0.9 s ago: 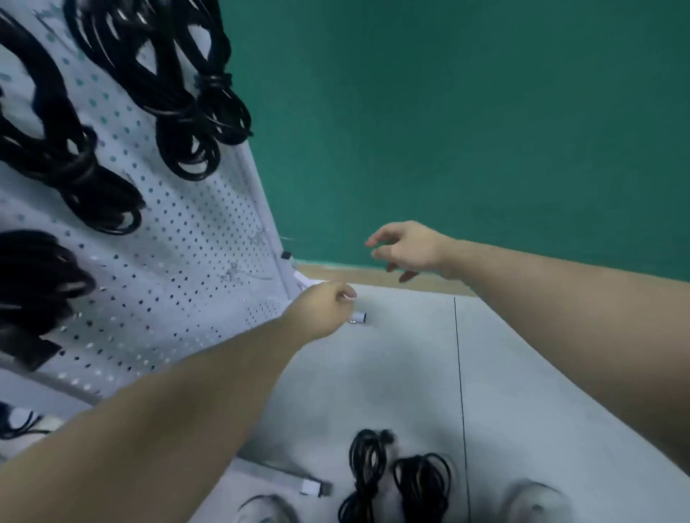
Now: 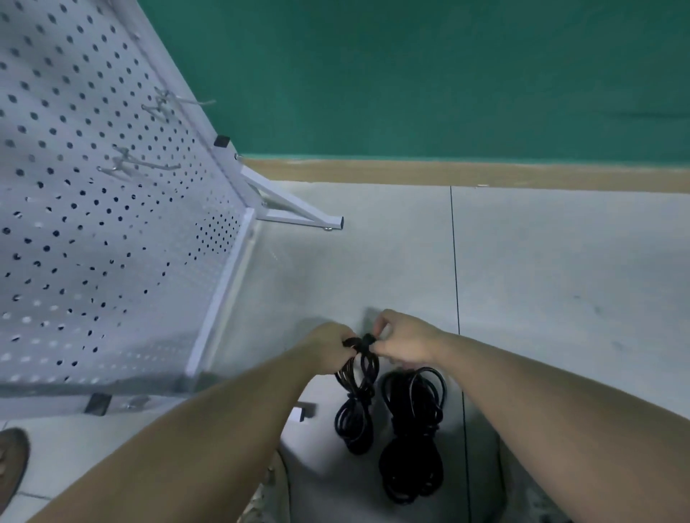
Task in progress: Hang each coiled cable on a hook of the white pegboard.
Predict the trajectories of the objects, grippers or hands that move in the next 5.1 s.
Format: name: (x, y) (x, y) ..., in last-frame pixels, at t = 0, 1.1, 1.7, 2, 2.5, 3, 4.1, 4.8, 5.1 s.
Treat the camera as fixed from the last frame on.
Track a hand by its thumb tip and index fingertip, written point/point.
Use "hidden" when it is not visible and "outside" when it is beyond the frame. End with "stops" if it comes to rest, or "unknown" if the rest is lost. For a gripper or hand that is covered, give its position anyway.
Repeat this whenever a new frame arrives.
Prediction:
small coiled black cable: (357, 397) (237, 209) (188, 184) (166, 185) (165, 191) stops
large coiled black cable: (412, 434) (412, 434) (412, 434) (412, 434) (412, 434) (416, 437) (354, 214) (265, 142) (222, 92)
left hand: (350, 349)/(349, 356) (204, 200)/(200, 178) (145, 177)/(138, 175) (153, 198)/(112, 168) (346, 288)/(334, 272) (413, 393)/(395, 365) (339, 174)/(324, 163) (282, 174)/(266, 153) (238, 130)/(219, 114)
right hand: (377, 348)/(375, 338) (234, 182)/(222, 160) (195, 147)/(177, 141) (221, 185)/(199, 170) (379, 278)/(368, 269) (441, 383)/(431, 374) (349, 183)/(349, 182) (282, 144)/(282, 140) (240, 105)/(237, 95)

